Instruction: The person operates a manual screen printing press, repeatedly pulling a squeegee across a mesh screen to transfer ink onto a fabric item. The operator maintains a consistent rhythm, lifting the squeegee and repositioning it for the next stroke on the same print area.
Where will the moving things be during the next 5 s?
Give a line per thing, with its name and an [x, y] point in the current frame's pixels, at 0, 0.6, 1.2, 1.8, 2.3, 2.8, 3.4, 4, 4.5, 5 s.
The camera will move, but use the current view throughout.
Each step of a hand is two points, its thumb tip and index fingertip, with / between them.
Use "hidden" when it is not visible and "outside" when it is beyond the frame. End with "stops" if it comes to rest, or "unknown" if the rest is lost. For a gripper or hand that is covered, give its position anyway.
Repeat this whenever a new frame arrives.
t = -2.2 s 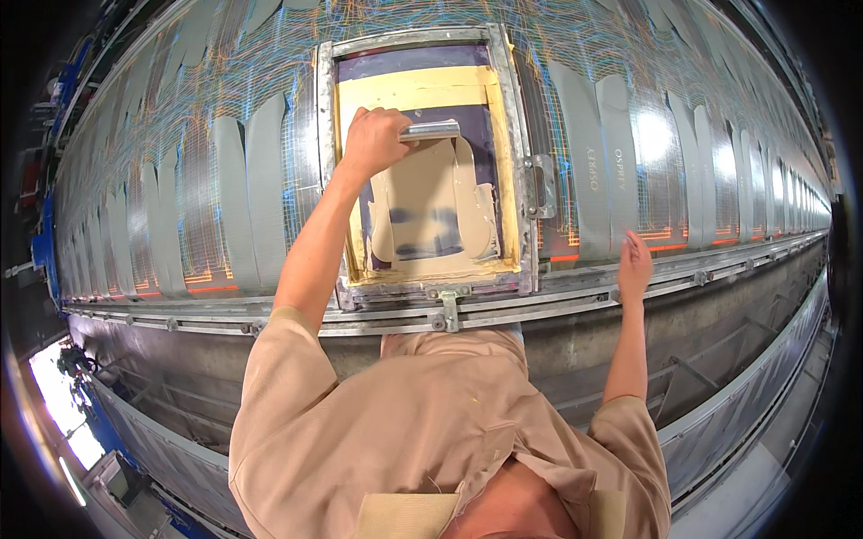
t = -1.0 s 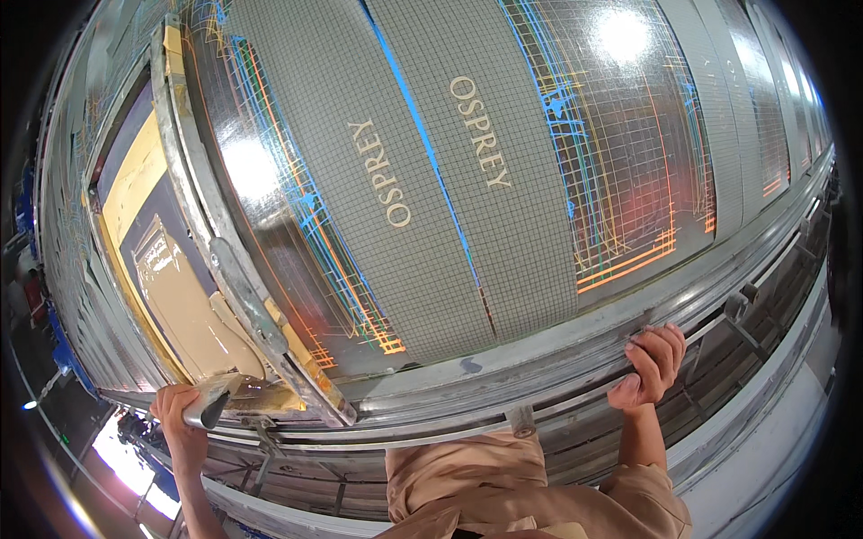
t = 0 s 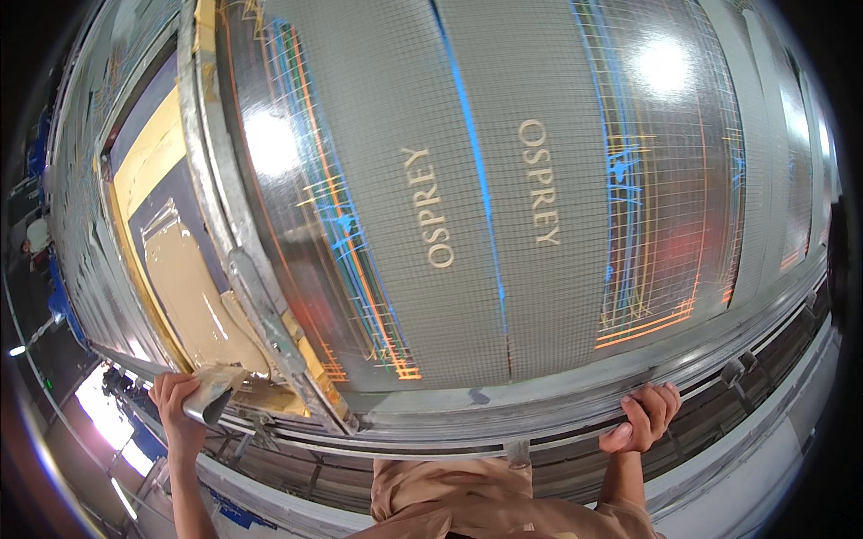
metal-handled squeegee: [208, 396] [233, 394] [242, 330] [165, 323] [192, 307] [171, 273] [166, 201] [230, 350] [201, 282] [177, 224]
left hand: [205, 399]/[193, 386] [213, 396]/[215, 384] [231, 328]/[244, 337] [178, 342]/[176, 338] [202, 331]/[197, 325] [187, 300]/[180, 296] [163, 224]/[154, 211] [214, 350]/[207, 345] [192, 293]/[184, 285] [176, 247]/[165, 240]
right hand: [618, 423]/[625, 402] [635, 394]/[634, 387] [426, 386]/[428, 382] [410, 382]/[415, 374] [416, 381]/[421, 376] [365, 382]/[371, 373] [181, 212]/[182, 192] [254, 348]/[240, 339] [219, 291]/[211, 272] [196, 237]/[193, 221]

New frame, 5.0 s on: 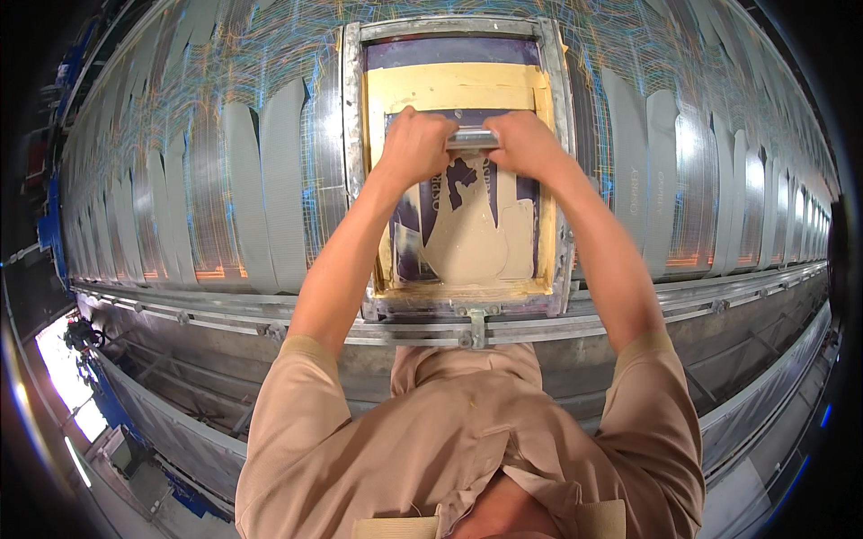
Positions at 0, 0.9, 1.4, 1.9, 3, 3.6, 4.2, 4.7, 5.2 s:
metal-handled squeegee: [471, 139] [461, 248] [294, 277] [296, 222] [301, 254] [290, 131] [301, 251] [302, 260] [193, 260]
metal-framed printing screen: [461, 170] [455, 161] [307, 172] [308, 177] [291, 181] [291, 181] [291, 181] [322, 172] [200, 192]
left hand: [450, 154]/[445, 145] [426, 254]/[432, 240] [277, 282]/[278, 272] [276, 228]/[276, 216] [285, 255]/[285, 244] [279, 149]/[277, 135] [287, 253]/[282, 244] [284, 265]/[281, 254] [191, 264]/[187, 256]
right hand: [490, 155]/[493, 144] [586, 149]/[584, 161] [406, 150]/[415, 159] [407, 159]/[421, 167] [319, 256]/[313, 245] [306, 143]/[308, 129] [316, 258]/[311, 239] [410, 151]/[423, 159] [242, 181]/[253, 180]

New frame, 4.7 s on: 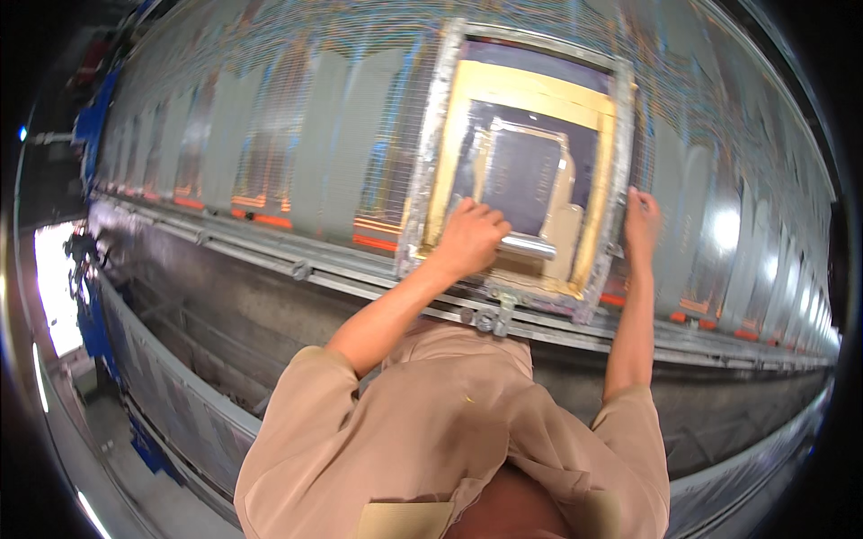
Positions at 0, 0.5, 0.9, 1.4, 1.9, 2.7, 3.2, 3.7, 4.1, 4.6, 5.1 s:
metal-handled squeegee: [519, 245] [342, 201] [323, 236] [344, 131] [355, 106] [358, 101] [352, 151] [336, 209] [332, 204] [293, 216] [308, 165]
metal-framed printing screen: [523, 168] [372, 131] [360, 139] [341, 137] [341, 137] [341, 137] [341, 137] [358, 141] [357, 135] [325, 134] [332, 141]
left hand: [488, 245]/[497, 233] [334, 207]/[337, 195] [308, 237]/[313, 224] [328, 136]/[330, 126] [342, 117]/[343, 107] [342, 113]/[345, 103] [335, 157]/[335, 148] [317, 211]/[322, 199] [311, 208]/[316, 193] [281, 220]/[283, 209] [292, 168]/[296, 157]
right hand: [631, 187]/[629, 196] [469, 141]/[477, 146] [449, 138]/[457, 146] [386, 117]/[402, 111] [367, 121]/[373, 110] [369, 116]/[376, 106] [362, 166]/[367, 152] [457, 137]/[471, 149] [455, 133]/[460, 145] [402, 137]/[412, 145] [409, 142]/[420, 150]

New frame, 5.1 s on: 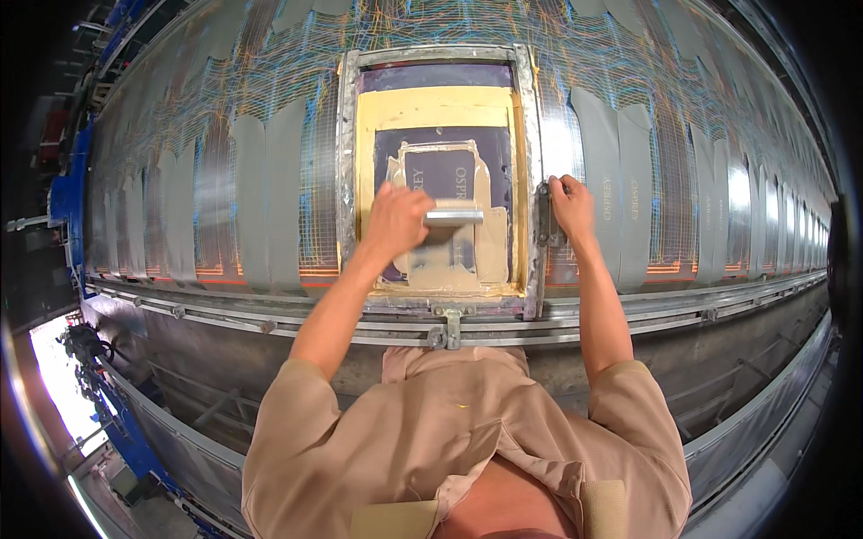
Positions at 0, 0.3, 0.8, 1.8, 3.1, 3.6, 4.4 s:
metal-handled squeegee: [448, 217] [447, 146] [450, 212] [449, 152] [282, 254] [297, 276] [289, 154]
metal-framed printing screen: [440, 182] [440, 181] [440, 181] [440, 181] [293, 183] [307, 189] [294, 191]
left hand: [422, 223]/[429, 209] [430, 160]/[428, 151] [430, 218]/[435, 207] [434, 164]/[434, 152] [274, 261]/[275, 252] [283, 282]/[283, 271] [280, 169]/[279, 160]
right hand: [553, 180]/[557, 185] [471, 151]/[481, 135] [465, 223]/[469, 208] [464, 168]/[468, 154] [378, 170]/[390, 173] [393, 171]/[403, 174] [298, 167]/[306, 154]

